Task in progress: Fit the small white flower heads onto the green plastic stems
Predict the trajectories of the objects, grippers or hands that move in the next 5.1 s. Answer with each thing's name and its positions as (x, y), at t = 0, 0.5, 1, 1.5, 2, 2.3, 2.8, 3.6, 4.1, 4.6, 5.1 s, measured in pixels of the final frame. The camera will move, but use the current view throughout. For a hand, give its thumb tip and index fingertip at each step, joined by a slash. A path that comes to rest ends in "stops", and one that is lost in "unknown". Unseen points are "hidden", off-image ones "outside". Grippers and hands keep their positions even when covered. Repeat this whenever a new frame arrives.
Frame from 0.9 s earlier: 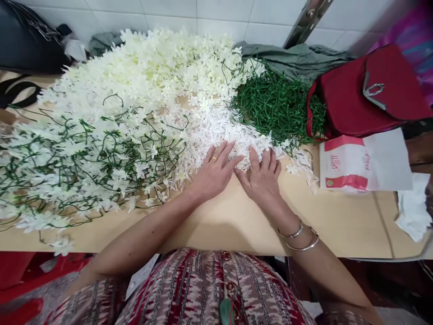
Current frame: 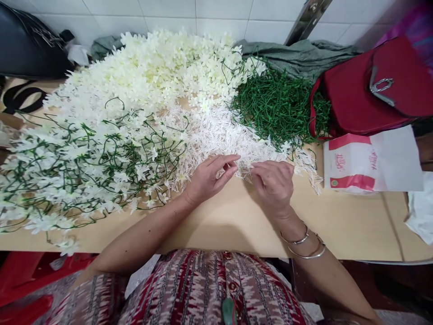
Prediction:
small white flower head: hidden (239, 168) (254, 152) (228, 162) (231, 164) (230, 163) (232, 161) (236, 159) stops
left hand: (236, 170)/(242, 160) (240, 176)/(240, 166) (223, 159)/(225, 156) (224, 158)/(221, 158) (228, 164)/(230, 160) (228, 164)/(230, 160) (230, 165)/(232, 160) (231, 166)/(235, 162) (231, 166)/(235, 162) (228, 164)/(231, 159) (228, 167)/(231, 162)
right hand: (252, 171)/(248, 172) (242, 185)/(237, 183) (255, 149)/(257, 152) (231, 166)/(232, 168) (227, 168)/(233, 175) (229, 167)/(234, 174) (230, 163)/(236, 169) (236, 160)/(239, 162) (236, 157)/(241, 159) stops

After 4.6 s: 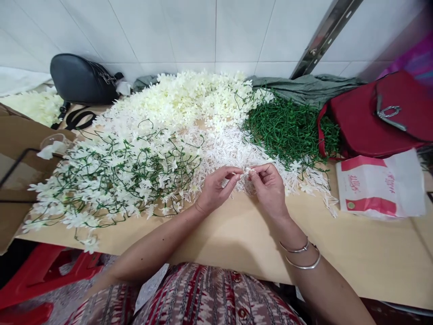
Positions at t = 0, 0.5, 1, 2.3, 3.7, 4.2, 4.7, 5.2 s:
left hand: (240, 176)/(243, 173) (240, 180)/(243, 175) (241, 179)/(244, 174) (241, 135)/(237, 139) (247, 170)/(249, 169) (247, 172)/(248, 172) (247, 173)/(246, 176) (250, 173)/(250, 174)

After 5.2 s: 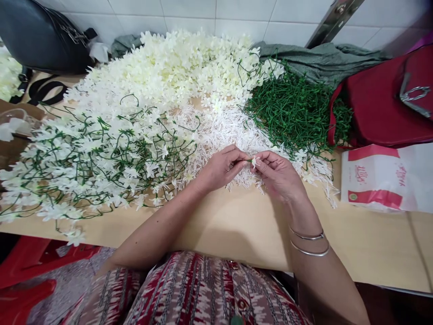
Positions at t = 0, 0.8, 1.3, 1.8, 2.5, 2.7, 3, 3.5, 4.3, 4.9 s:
small white flower head: (254, 162) (251, 164) (249, 168) (268, 164) (268, 164) (253, 181) (250, 155) (250, 158) (244, 155) hidden
forked green plastic stem: hidden hidden hidden (300, 152) (290, 153) (261, 159) (244, 173) (243, 172) (246, 172) (240, 170)
left hand: (250, 163)/(249, 164) (249, 165)/(248, 167) (247, 166)/(248, 169) (255, 176)/(255, 178) (246, 209)/(253, 193) (253, 192)/(255, 181) (245, 161)/(244, 151) (249, 160)/(249, 159) (241, 155)/(242, 145) (237, 149)/(235, 149)
right hand: (252, 161)/(254, 160) (248, 164)/(254, 163) (246, 166)/(255, 166) (309, 140)/(312, 142) (296, 147)/(295, 147) (272, 151)/(275, 149) (261, 155)/(265, 155) (254, 160)/(252, 157) (252, 161)/(250, 159) (248, 167)/(244, 168)

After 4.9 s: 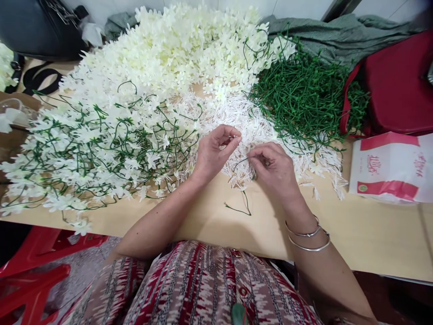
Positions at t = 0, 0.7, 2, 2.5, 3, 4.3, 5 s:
forked green plastic stem: (244, 161) (266, 140) (269, 140) (270, 140) hidden hidden hidden
small white flower head: hidden hidden hidden hidden (252, 136) (233, 132) (235, 135)
left hand: (241, 139)/(238, 139) (237, 139)/(237, 132) (242, 138)/(236, 138) (242, 140)/(236, 139) (242, 139)/(235, 139) (235, 132)/(233, 132) (237, 132)/(234, 132)
right hand: (252, 157)/(247, 159) (268, 148)/(266, 148) (260, 169)/(261, 176) (277, 147)/(275, 148) (251, 132)/(251, 136) (236, 134)/(237, 133) (239, 134)/(240, 134)

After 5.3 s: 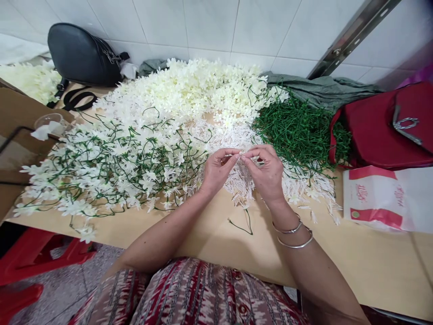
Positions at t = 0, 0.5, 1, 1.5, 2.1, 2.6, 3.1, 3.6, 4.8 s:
forked green plastic stem: (244, 227) (244, 227) (244, 227) (244, 227) (244, 227) (240, 170) (249, 168) (243, 177) (240, 178)
small white flower head: (242, 154) (245, 156) (246, 153) (254, 151) (259, 149) (259, 149) (260, 150) (257, 149) (248, 163)
left hand: (242, 155)/(240, 154) (243, 157)/(245, 156) (244, 158)/(248, 158) (249, 157)/(255, 155) (235, 220)/(231, 224) (239, 176)/(240, 176) (254, 161)/(244, 153) (250, 169)/(243, 164) (247, 168)/(240, 170)
right hand: (244, 156)/(244, 159) (243, 158)/(246, 153) (250, 156)/(249, 156) (258, 150)/(258, 150) (261, 148)/(263, 148) (260, 148)/(263, 147) (261, 146)/(263, 147) (257, 149)/(261, 147) (245, 167)/(249, 166)

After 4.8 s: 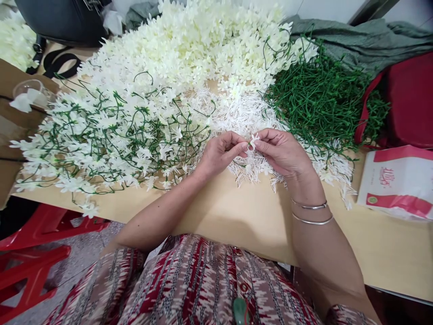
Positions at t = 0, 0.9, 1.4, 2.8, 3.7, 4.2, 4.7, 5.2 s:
forked green plastic stem: (244, 158) (242, 156) (243, 156) (243, 155) (249, 141) hidden hidden hidden
left hand: (253, 145)/(244, 148) (250, 143)/(242, 145) (250, 142)/(244, 145) (250, 144)/(244, 147) (252, 139)/(247, 142) (192, 107)/(172, 75) (251, 153)/(266, 139) (257, 166)/(262, 144)
right hand: (250, 145)/(255, 143) (245, 146)/(251, 143) (246, 145)/(252, 141) (247, 147)/(254, 145) (255, 137)/(253, 135) (256, 133)/(253, 134) (255, 134)/(256, 132) (292, 146)/(292, 142)

